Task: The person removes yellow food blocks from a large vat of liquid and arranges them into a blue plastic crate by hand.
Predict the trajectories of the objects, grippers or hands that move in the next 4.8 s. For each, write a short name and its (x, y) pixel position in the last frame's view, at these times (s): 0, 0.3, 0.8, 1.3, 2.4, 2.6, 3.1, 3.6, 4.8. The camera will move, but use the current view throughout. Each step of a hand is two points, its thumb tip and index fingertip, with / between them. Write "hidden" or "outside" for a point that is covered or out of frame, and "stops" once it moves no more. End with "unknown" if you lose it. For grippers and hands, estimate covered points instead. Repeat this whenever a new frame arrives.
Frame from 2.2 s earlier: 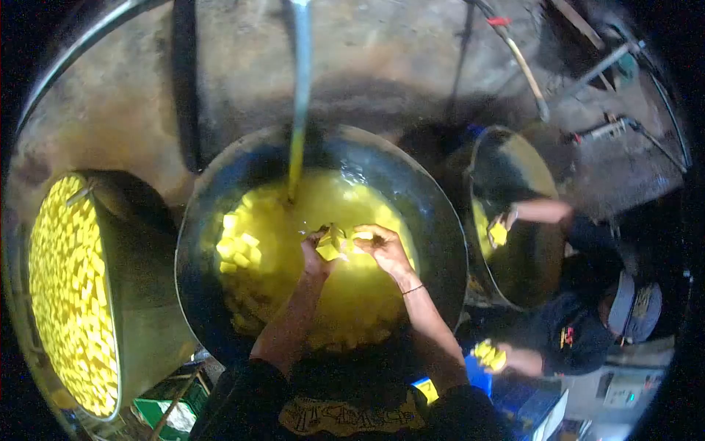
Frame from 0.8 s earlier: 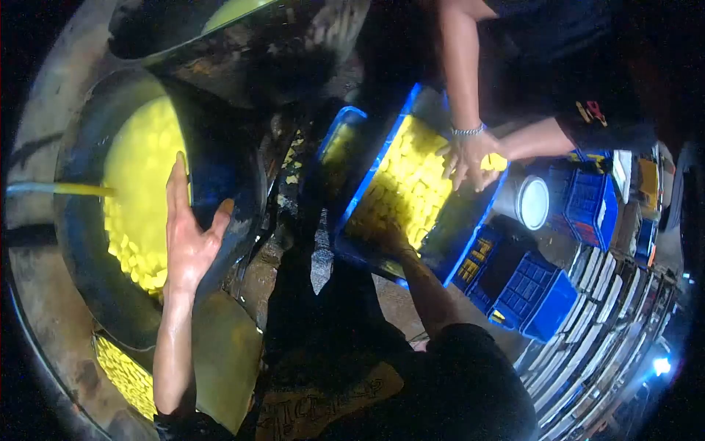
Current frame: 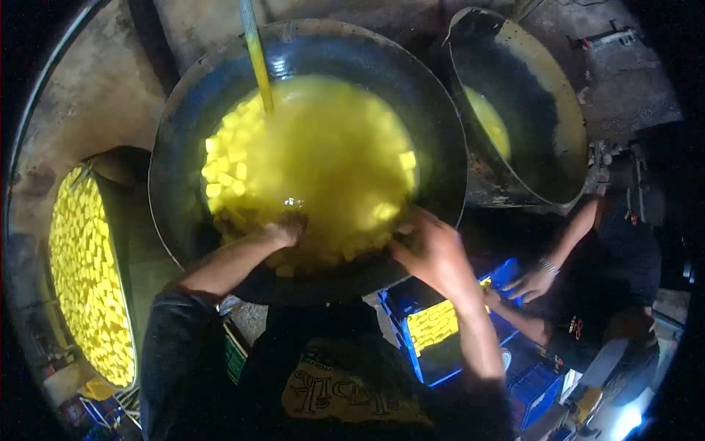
stack of yellow tofu blocks: hidden hidden hidden hidden (298, 136) (288, 135) (350, 143) (509, 341) hidden
left hand: (298, 232)/(304, 218) (295, 236)/(300, 226) (306, 172)/(305, 163) (305, 170)/(306, 162) (287, 126)/(296, 119) (276, 124)/(284, 115) (338, 127)/(352, 125) (527, 278)/(508, 273) (317, 248)/(321, 239)
right hand: (402, 245)/(403, 228) (353, 226)/(356, 220) (350, 158)/(354, 159) (329, 141)/(333, 138) (367, 154)/(371, 151) (355, 134)/(350, 130) (341, 168)/(355, 120) (509, 344)/(508, 323) (394, 210)/(401, 195)

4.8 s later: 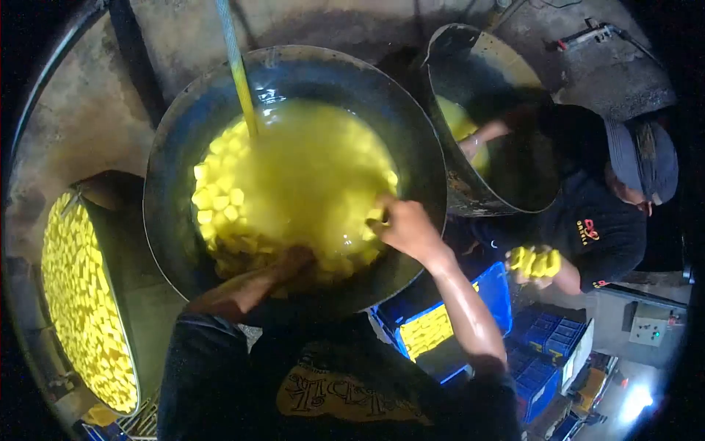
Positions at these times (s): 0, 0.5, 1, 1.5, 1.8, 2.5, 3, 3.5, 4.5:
stack of yellow tofu blocks: hidden (317, 214) (309, 186) (302, 157) (304, 160) (268, 160) (264, 162) (357, 168) (413, 345)
left hand: (308, 266)/(311, 257) (320, 219)/(322, 210) (325, 170)/(326, 158) (305, 157)/(306, 150) (294, 152)/(306, 146) (254, 151)/(266, 141) (252, 149)/(262, 140) (344, 145)/(360, 149) (462, 303)/(458, 294)
right hand: (380, 226)/(385, 211) (370, 212)/(375, 204) (340, 155)/(343, 156) (310, 152)/(310, 141) (295, 160)/(299, 149) (338, 178)/(341, 180) (327, 175)/(326, 170) (348, 201)/(370, 136) (409, 335)/(407, 333)

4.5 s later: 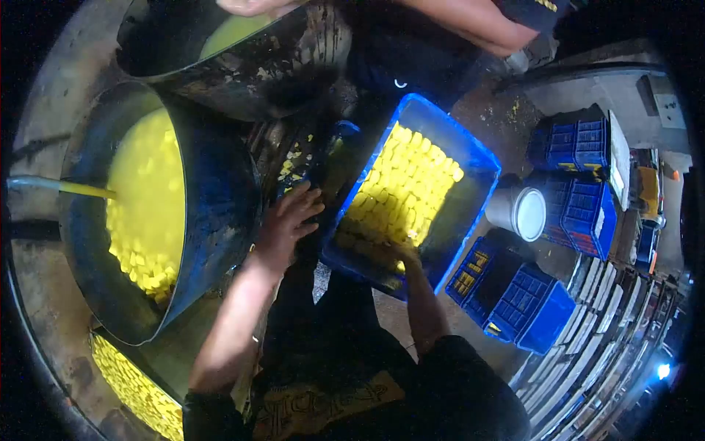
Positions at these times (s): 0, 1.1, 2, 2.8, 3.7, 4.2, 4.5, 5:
stack of yellow tofu blocks: hidden hidden hidden (128, 193) (104, 201) (101, 171) (375, 212) hidden
left hand: (298, 201)/(306, 187) (188, 265)/(190, 257) (175, 184)/(179, 180) (125, 190)/(129, 178) (110, 188)/(110, 177) (80, 140)/(134, 105) (190, 148)/(154, 112) (198, 178)/(162, 141)
right hand: (381, 242)/(379, 240) (201, 197)/(200, 193) (169, 156)/(167, 154) (116, 199)/(113, 187) (92, 202)/(88, 188) (99, 210)/(102, 158) (376, 209)/(377, 197) (356, 205)/(366, 203)

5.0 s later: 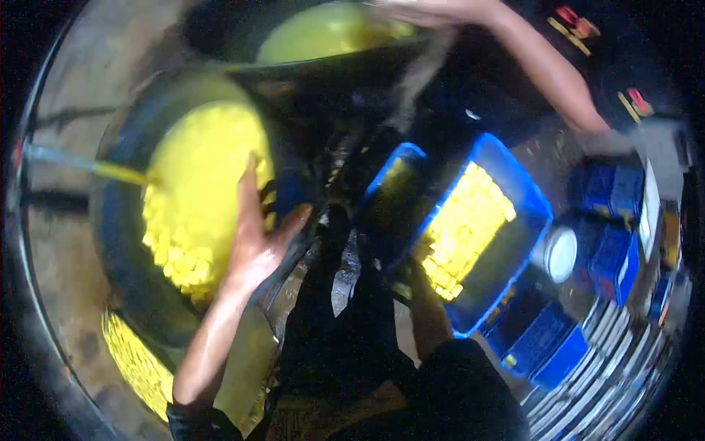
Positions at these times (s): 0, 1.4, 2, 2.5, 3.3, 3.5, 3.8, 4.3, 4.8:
stack of yellow tofu blocks: hidden hidden (160, 222) (166, 200) (192, 207) (167, 202) (150, 190) (452, 251) (439, 266)
left hand: (296, 207)/(250, 154) (190, 240)/(191, 233) (157, 218)/(158, 207) (165, 193)/(165, 185) (176, 201)/(182, 189) (167, 192)/(171, 184) (142, 172)/(149, 159) (299, 196)/(276, 140) (298, 235)/(256, 182)
right hand: (413, 231)/(422, 231) (210, 190)/(214, 177) (193, 197)/(190, 192) (156, 204)/(152, 192) (154, 216)/(156, 207) (155, 202)/(150, 189) (146, 213)/(138, 180) (449, 254)/(446, 232) (436, 255)/(455, 259)

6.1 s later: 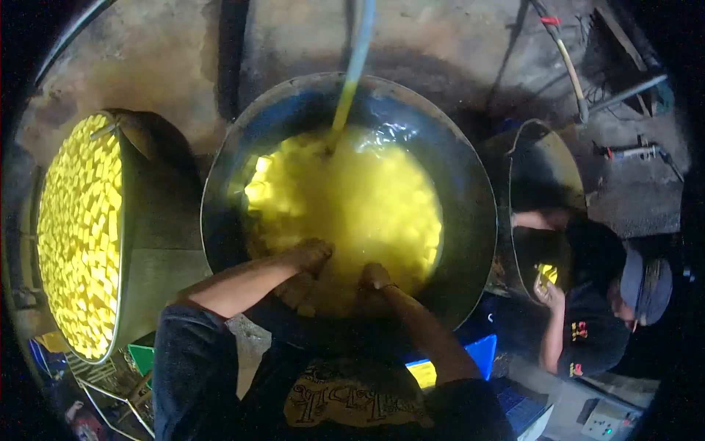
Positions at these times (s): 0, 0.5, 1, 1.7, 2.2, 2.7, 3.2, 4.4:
stack of yellow tofu blocks: hidden hidden (326, 190) (345, 199) (342, 215) (412, 216) (499, 396) hidden
left hand: (325, 262)/(331, 251) (308, 219)/(310, 206) (322, 182)/(329, 178) (331, 189)/(348, 185) (338, 197)/(351, 194) (403, 196)/(417, 203) (520, 330)/(517, 299) (343, 281)/(348, 267)
right hand: (360, 278)/(363, 276) (339, 197)/(338, 185) (352, 197)/(350, 187) (341, 203)/(338, 179) (321, 185)/(318, 173) (405, 234)/(429, 200) (500, 396)/(499, 379) (483, 341)/(489, 336)

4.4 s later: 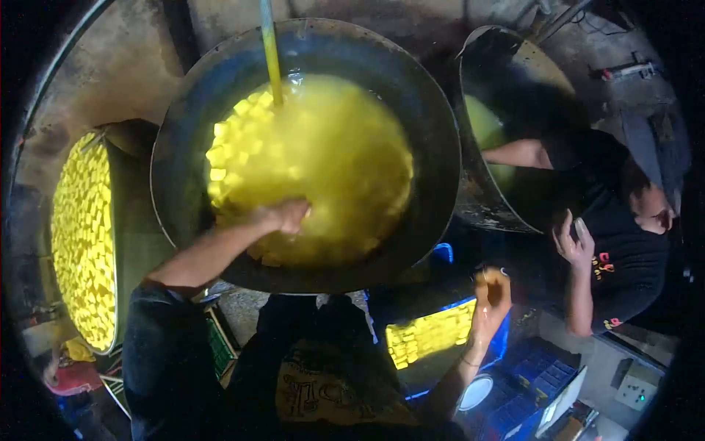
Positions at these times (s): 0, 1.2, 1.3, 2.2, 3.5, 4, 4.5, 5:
stack of yellow tofu blocks: hidden hidden hidden (305, 132) (380, 146) (445, 338) (415, 338) hidden
left hand: (300, 223)/(306, 209) (311, 179)/(312, 175) (310, 178)/(313, 173) (298, 123)/(311, 119) (365, 112)/(395, 130) (463, 271)/(471, 225) (427, 272)/(453, 229) (330, 167)/(328, 133)
right hand: (471, 280)/(479, 274) (309, 131)/(308, 123) (309, 130)/(309, 121) (295, 131)/(294, 116) (367, 171)/(381, 126) (461, 339)/(458, 332) (429, 330)/(435, 335) (419, 327)/(422, 318)

